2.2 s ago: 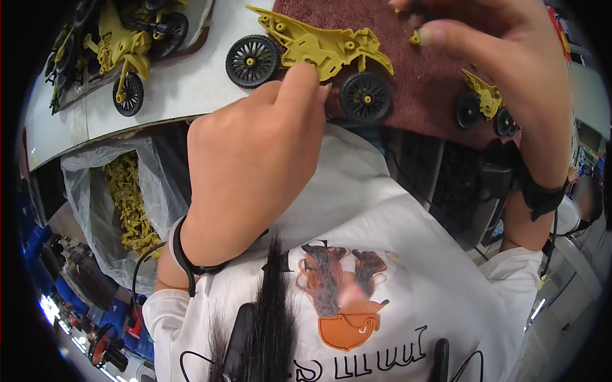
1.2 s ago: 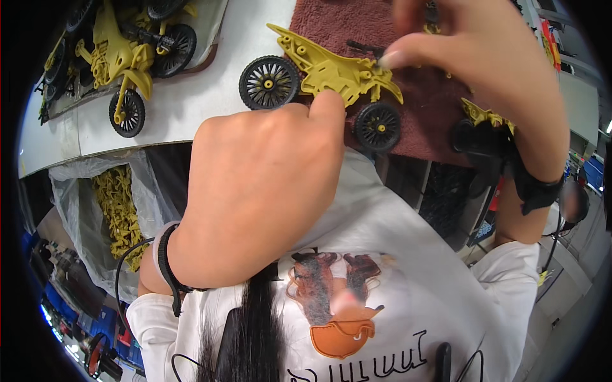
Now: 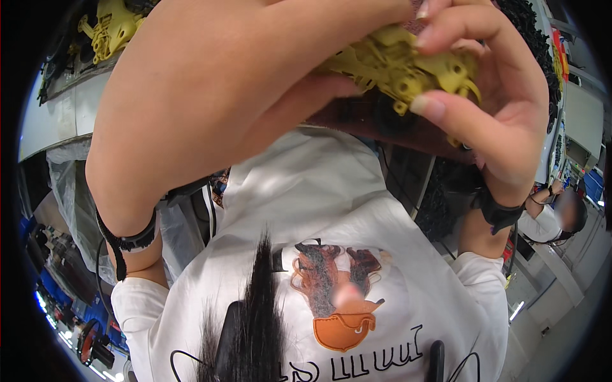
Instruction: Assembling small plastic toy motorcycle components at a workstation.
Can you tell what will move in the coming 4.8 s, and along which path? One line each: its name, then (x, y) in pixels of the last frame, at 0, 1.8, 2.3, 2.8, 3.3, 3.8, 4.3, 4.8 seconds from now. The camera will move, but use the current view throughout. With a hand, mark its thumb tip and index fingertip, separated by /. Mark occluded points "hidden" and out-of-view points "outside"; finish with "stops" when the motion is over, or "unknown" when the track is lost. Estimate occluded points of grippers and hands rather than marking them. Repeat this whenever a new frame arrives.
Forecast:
yellow toy motorcycle body with wheels: (352, 69) (350, 81) (341, 112) (424, 81) (458, 126) (401, 100) hidden hidden
yellow motorcycle half shell: (406, 69) (363, 90) (355, 124) (431, 97) (463, 141) (427, 111) hidden hidden
black toy handlebar: hidden (441, 75) (456, 148) (498, 123) hidden hidden hidden hidden
small black toy kickstand: hidden hidden hidden (361, 114) (376, 118) hidden hidden hidden
left hand: (335, 54)/outside (332, 127)/(312, 32) (389, 176)/(304, 59) (406, 187)/(348, 42) (380, 164)/(378, 84) (396, 180)/(402, 83) unknown
right hand: (394, 89)/(408, 37) (402, 137)/(411, 55) (363, 197)/(416, 95) (426, 160)/(446, 58) (396, 182)/(424, 84) (358, 173)/outside (400, 148)/(443, 42) (405, 134)/(419, 77)

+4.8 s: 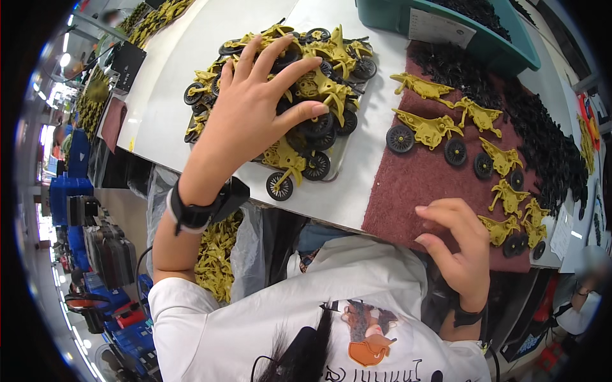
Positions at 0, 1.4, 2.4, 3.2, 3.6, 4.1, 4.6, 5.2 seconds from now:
tray piled with toy motorcycles: (282, 100) (212, 48) (237, 7) outside outside hidden hidden hidden
tray lined with white foam: hidden outside outside outside (289, 1) (298, 82) (326, 100) (326, 100)
left hand: (317, 100)/(308, 59) (257, 77)/(262, 60) (204, 22)/(209, 21) outside (292, 45)/(309, 35) (279, 144)/(315, 129) (360, 120)/(375, 108) (445, 101)/(443, 94)
right hand: (419, 242)/(424, 211) (415, 236)/(413, 227) (386, 155)/(386, 152) (380, 158)/(378, 152) (384, 178)/(381, 169) (390, 274)/(390, 266) (540, 265)/(545, 253) (520, 152)/(523, 143)

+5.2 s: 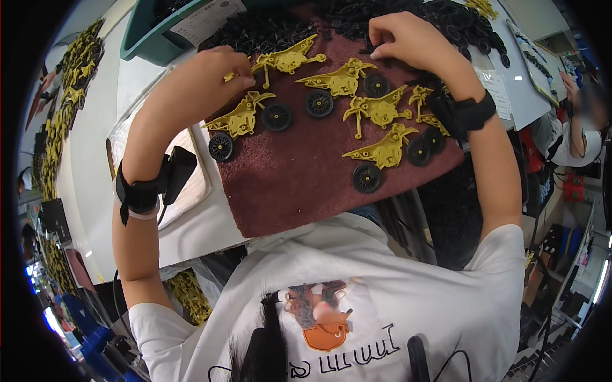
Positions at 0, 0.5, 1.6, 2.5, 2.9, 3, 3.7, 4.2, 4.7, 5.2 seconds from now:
black toy handlebar: hidden hidden hidden (437, 129) (352, 187) (339, 211) hidden hidden hidden hidden
small black toy kickstand: hidden hidden hidden (238, 211) (264, 233) (264, 232) hidden hidden hidden hidden
left hand: (245, 80)/(244, 72) (281, 35)/(275, 26) (250, 16)/(250, 12) (230, 201)/(230, 190) (264, 228)/(262, 220) (263, 227)/(262, 219) (445, 306)/(463, 299) (459, 296)/(470, 293) (475, 302)/(477, 292) (463, 298)/(447, 290)
right hand: (376, 53)/(376, 42) (433, 26)/outside (425, 61)/(417, 43) (432, 130)/(425, 118) (349, 202)/(356, 187) (338, 221)/(346, 209) (303, 285)/(297, 278) (303, 282)/(297, 276) (294, 280)/(289, 275) (297, 277)/(293, 272)

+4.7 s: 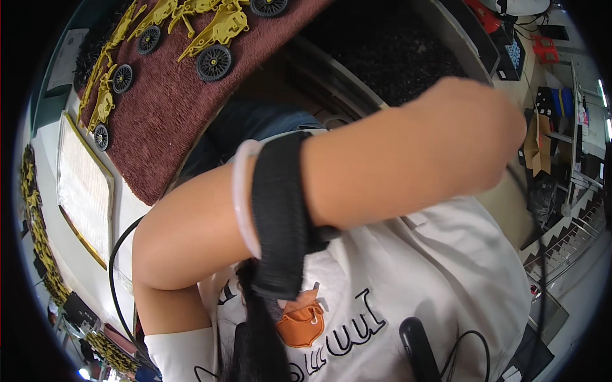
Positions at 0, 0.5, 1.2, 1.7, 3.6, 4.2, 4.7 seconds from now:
yellow toy motorcycle body with wheels: (221, 27) (221, 27) (221, 27) (221, 27) (223, 30) (173, 97) (147, 126)
black toy handlebar: hidden hidden hidden hidden hidden (187, 40) (131, 41)
small black toy kickstand: hidden hidden (111, 208) hidden (123, 170) (138, 170) (161, 145)
left hand: (488, 165)/(483, 150) (464, 164)/(435, 162) (113, 212)/(114, 173) (79, 244)/(79, 234) (119, 175)/(116, 168) (131, 173)/(130, 158) (161, 156)/(158, 165)
right hand: (245, 233)/(238, 230) (249, 228)/(243, 225) (278, 162)/(260, 167) unknown

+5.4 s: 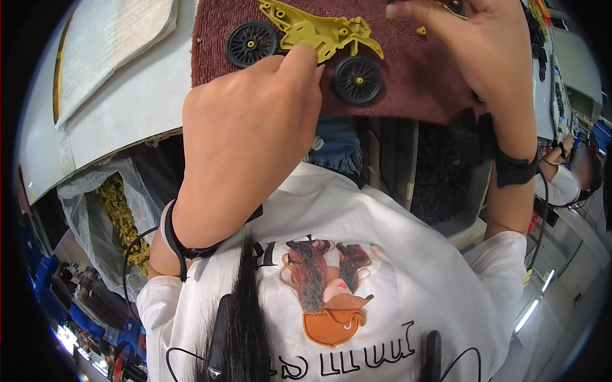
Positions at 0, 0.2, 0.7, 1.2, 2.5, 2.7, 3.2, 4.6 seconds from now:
yellow toy motorcycle body with wheels: (314, 33) (316, 32) (315, 36) (315, 33) (310, 39) (304, 44) (318, 52) (314, 43)
yellow motorcycle half shell: (449, 8) (449, 8) (449, 8) (449, 8) (338, 37) (337, 48) (343, 54) (338, 46)
black toy handlebar: outside outside (344, 7) hidden hidden (347, 7) (347, 10) (314, 2)
small black toy kickstand: hidden hidden hidden hidden hidden hidden (315, 86) (334, 81)
left hand: (312, 77)/(294, 82) (310, 77)/(292, 85) (313, 83)/(295, 90) (307, 78)/(290, 88) (278, 40)/outside (273, 57)/(289, 8) (280, 67)/(301, 15) (291, 93)/(292, 31)
right hand: (394, 1)/outside (373, 5)/outside (354, 22)/outside outside (325, 25)/(355, 0) (364, 62)/(359, 19) (379, 62)/(373, 33) (351, 43)/(334, 9)

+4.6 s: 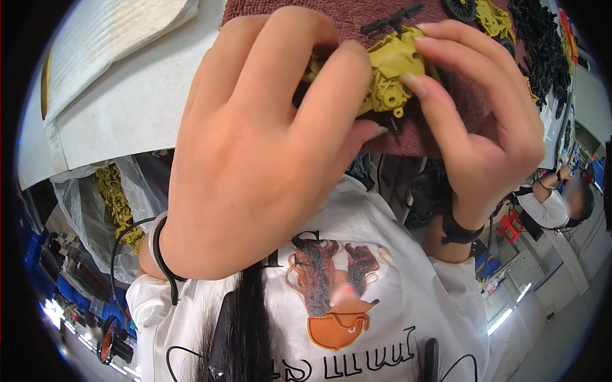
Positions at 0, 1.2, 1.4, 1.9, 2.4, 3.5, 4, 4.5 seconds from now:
yellow toy motorcycle body with wheels: (381, 74) (392, 102) (398, 92) (388, 69) (390, 75) (434, 123) (482, 103) (468, 179)
yellow motorcycle half shell: (392, 69) (400, 114) (406, 104) (397, 75) (400, 81) (446, 142) (487, 118) (465, 198)
black toy handlebar: (391, 19) (453, 75) (461, 67) (429, 39) (435, 43) (517, 136) hidden hidden
small black toy kickstand: (393, 125) hidden hidden (387, 122) (385, 123) hidden (386, 100) (379, 147)
left hand: (336, 119)/(361, 54) (348, 141)/(364, 70) (358, 144)/(369, 56) (348, 97)/(384, 38) (356, 103)/(398, 46) (400, 206)/(379, 57) (392, 146)/(397, 64) (389, 162)/(382, 105)
right hand: (415, 78)/(416, 40) (422, 131)/(462, 42) (431, 116)/(454, 48) (426, 86)/(454, 60) (419, 91)/(442, 74) (491, 182)/(474, 88) (433, 150)/(470, 68) (382, 202)/(440, 112)

